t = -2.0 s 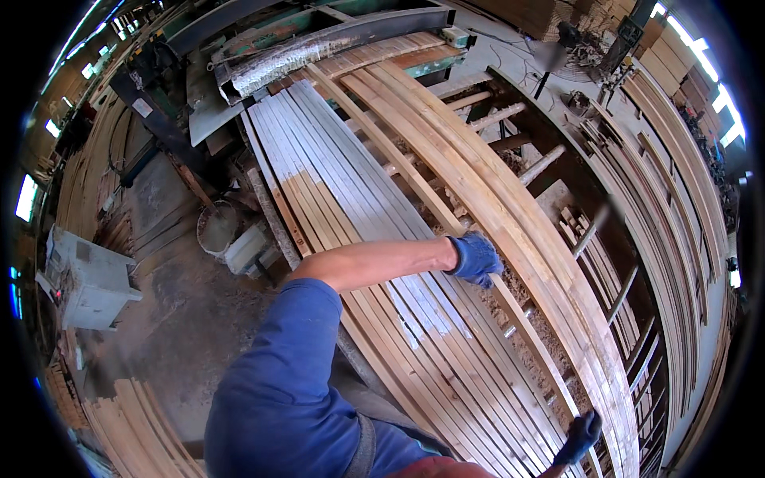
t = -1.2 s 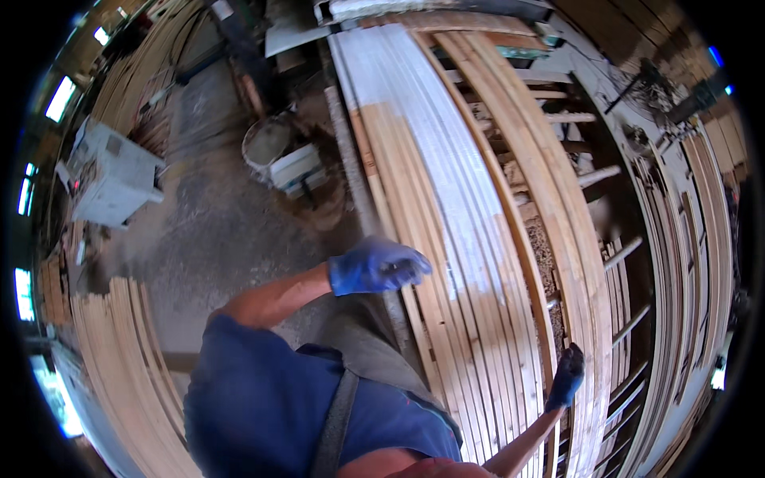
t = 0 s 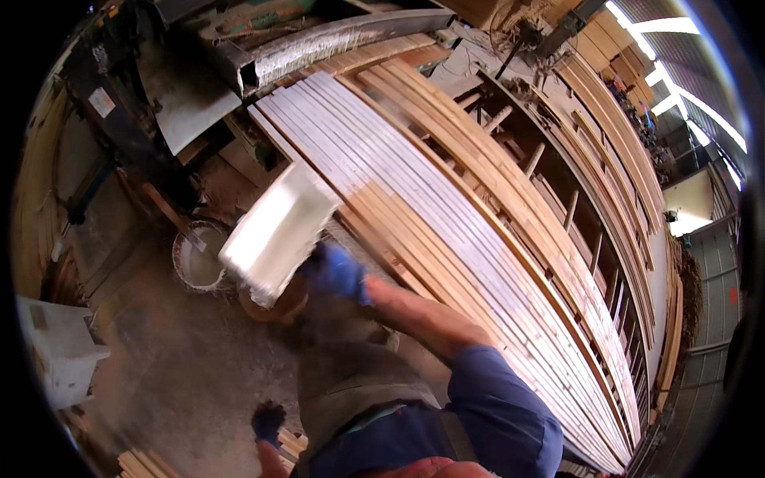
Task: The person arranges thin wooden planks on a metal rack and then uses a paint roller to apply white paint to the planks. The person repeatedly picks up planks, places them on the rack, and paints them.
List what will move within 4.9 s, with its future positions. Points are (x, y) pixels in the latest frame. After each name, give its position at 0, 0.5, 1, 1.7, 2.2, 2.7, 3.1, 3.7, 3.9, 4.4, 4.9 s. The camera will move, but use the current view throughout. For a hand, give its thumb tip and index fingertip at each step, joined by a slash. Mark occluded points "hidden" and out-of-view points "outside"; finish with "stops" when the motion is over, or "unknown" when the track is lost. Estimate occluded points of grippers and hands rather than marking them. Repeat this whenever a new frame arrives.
long thin wooden plank: (507, 238) (507, 238) (507, 238) (507, 238) (507, 238) (540, 273) (522, 260) (558, 273) stops
teal and white paint applicator with hopper: (279, 233) (509, 178) (382, 64) (480, 152) (606, 336) (600, 399) (607, 370) (606, 350) (591, 324) (579, 306) (607, 406)
left hand: (286, 412)/(285, 404) (328, 419)/(330, 417) (292, 392)/(302, 393) (280, 348)/(284, 348) (557, 285)/(554, 276) (571, 320)/(554, 317) (552, 308)/(543, 308) (562, 329)/(557, 322) (536, 349)/(536, 341) (494, 267)/(493, 259) (580, 320)/(567, 314)
right hand: (298, 265)/(292, 253) (507, 199)/(508, 207) (384, 80)/(384, 93) (484, 179)/(483, 177) (597, 363)/(596, 362) (581, 426)/(583, 424) (588, 402)/(585, 402) (597, 374)/(600, 366) (583, 348)/(581, 345) (562, 333)/(562, 327) (586, 422)/(585, 420)

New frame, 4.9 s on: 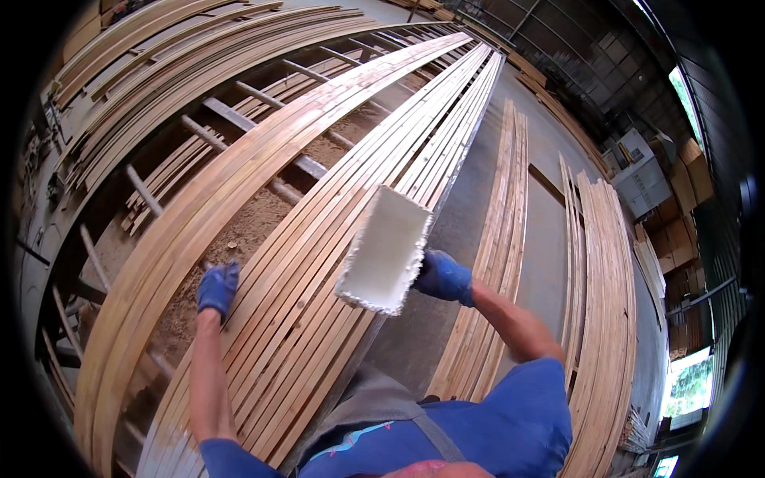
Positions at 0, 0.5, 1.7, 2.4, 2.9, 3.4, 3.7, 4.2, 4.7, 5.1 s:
teal and white paint applicator with hopper: (385, 251) (374, 223) (123, 423) (217, 297) (306, 224) (418, 130) (457, 112) (470, 102) (492, 94) (497, 86)
left hand: (234, 260)/(229, 273) (252, 260)/(251, 268) outside (377, 418)/(370, 416) (451, 351)/(443, 352) (485, 258)/(478, 262) (498, 248)/(493, 252) (518, 214)/(515, 218) (530, 192)/(529, 193) (536, 184)/(534, 186)
right hand: (404, 278)/(401, 267) (398, 254)/(396, 253) (139, 419)/(138, 418) (239, 291)/(226, 298) (335, 213)/(323, 216) (433, 131)/(425, 134) (467, 115)/(457, 115) (478, 104)/(471, 105) (497, 94)/(492, 95) (501, 88)/(498, 88)

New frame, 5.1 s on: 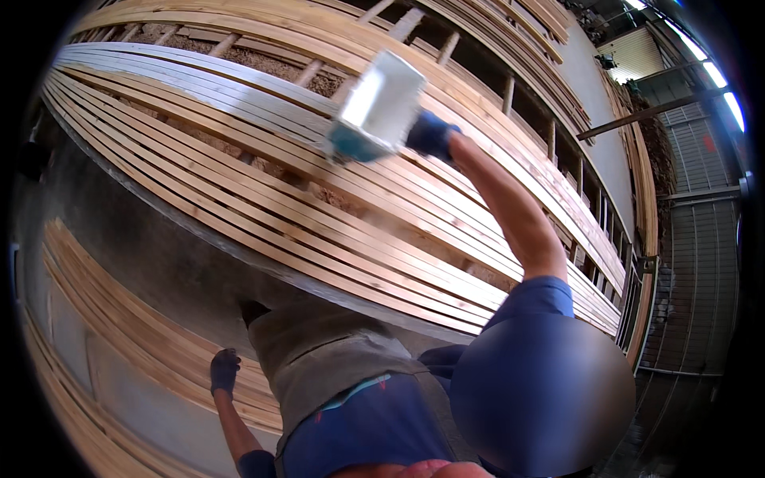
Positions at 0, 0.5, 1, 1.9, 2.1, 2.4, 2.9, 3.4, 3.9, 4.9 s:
teal and white paint applicator with hopper: (375, 109) (529, 217) (564, 253) (597, 289) (605, 292) (617, 307) (610, 300) (619, 309) (616, 324) (607, 312)
left hand: (230, 352)/(233, 350) (341, 375)/(340, 379) (426, 398)/(424, 397) (482, 406)/(481, 405) (501, 398)/(500, 397) (525, 394)/(523, 393) (530, 379)/(528, 377) (538, 391)/(536, 391) (540, 387)/(538, 387) (528, 401)/(529, 400)
right hand: (389, 130)/(380, 122) (536, 233)/(529, 227) (568, 266)/(563, 258) (596, 298)/(594, 291) (605, 299)/(603, 295) (619, 312)/(617, 309) (612, 308)/(610, 305) (622, 317)/(620, 314) (618, 328)/(618, 325) (610, 317)/(607, 313)

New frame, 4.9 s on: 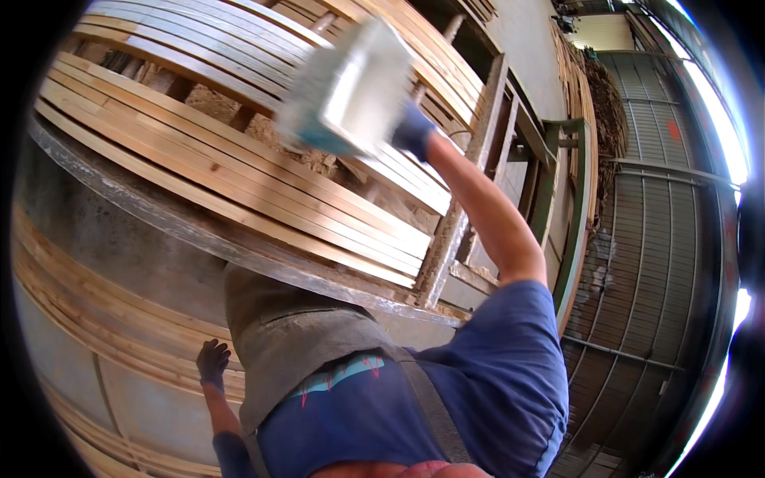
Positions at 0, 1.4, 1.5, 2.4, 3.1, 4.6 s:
teal and white paint applicator with hopper: (347, 93) (432, 253) (391, 224) (452, 266) (445, 268) (240, 162)
left hand: (212, 344)/(218, 344) (224, 330)/(232, 333) (205, 323)/(213, 324) (143, 202)/(127, 187) (318, 82)/(323, 60) (124, 319)/(134, 324)
right hand: (365, 111)/(360, 105) (440, 276)/(437, 267) (406, 249)/(400, 241) (461, 288)/(461, 281) (446, 295)/(451, 284) (258, 202)/(255, 191)

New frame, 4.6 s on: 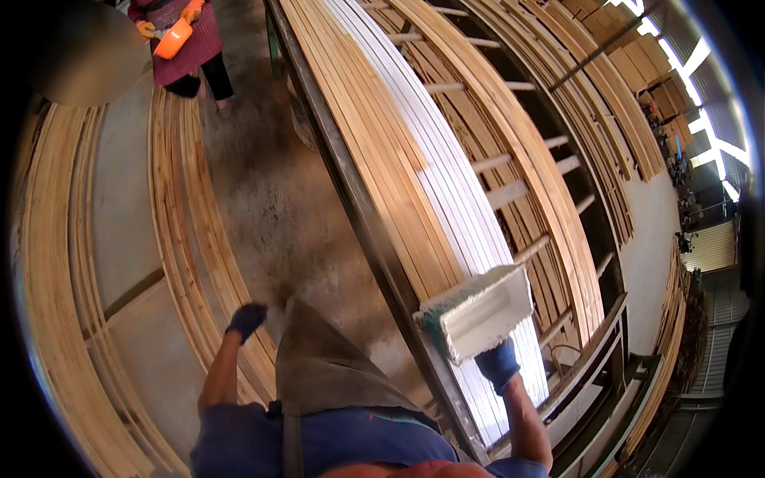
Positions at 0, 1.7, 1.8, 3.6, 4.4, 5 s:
teal and white paint applicator with hopper: (476, 313) (461, 166) (473, 194) outside outside (313, 13)
left hand: (263, 305)/(264, 315) (222, 129)/(222, 129) (223, 131)/(222, 130) (187, 83)/(187, 84) (221, 29)/(219, 34) (225, 28)/(224, 34)
right hand: (472, 340)/(472, 333) (431, 173)/(428, 178) (446, 204)/(441, 208) outside outside (298, 14)/(309, 15)

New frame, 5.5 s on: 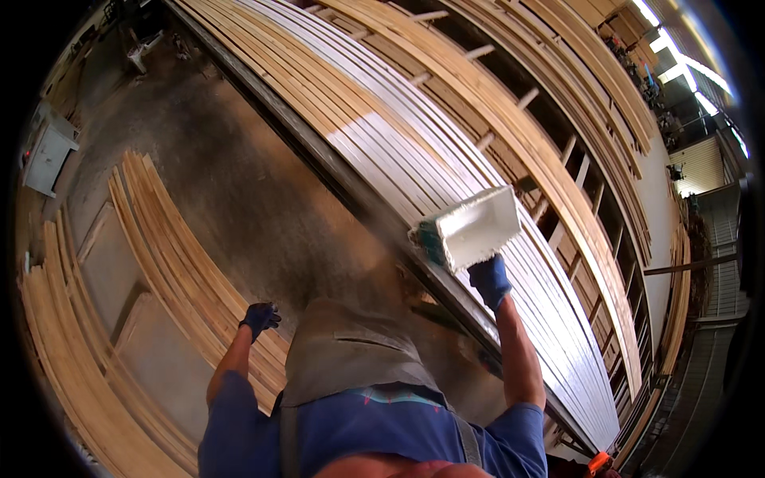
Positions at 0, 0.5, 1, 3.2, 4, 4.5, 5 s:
teal and white paint applicator with hopper: (469, 229) (471, 182) (315, 40) (355, 129) (504, 173) (453, 130) (329, 8)
left hand: (271, 301)/(277, 308) (225, 296)/(235, 304) (204, 250)/(214, 258) (171, 130)/(173, 139) (168, 144)/(169, 152) (161, 157)/(163, 166) (150, 158)/(154, 165)
right hand: (467, 262)/(468, 258) (473, 202)/(473, 191) (318, 51)/(319, 52) (346, 140)/(353, 142) (482, 191)/(481, 198) (430, 139)/(437, 146) (325, 18)/(327, 18)

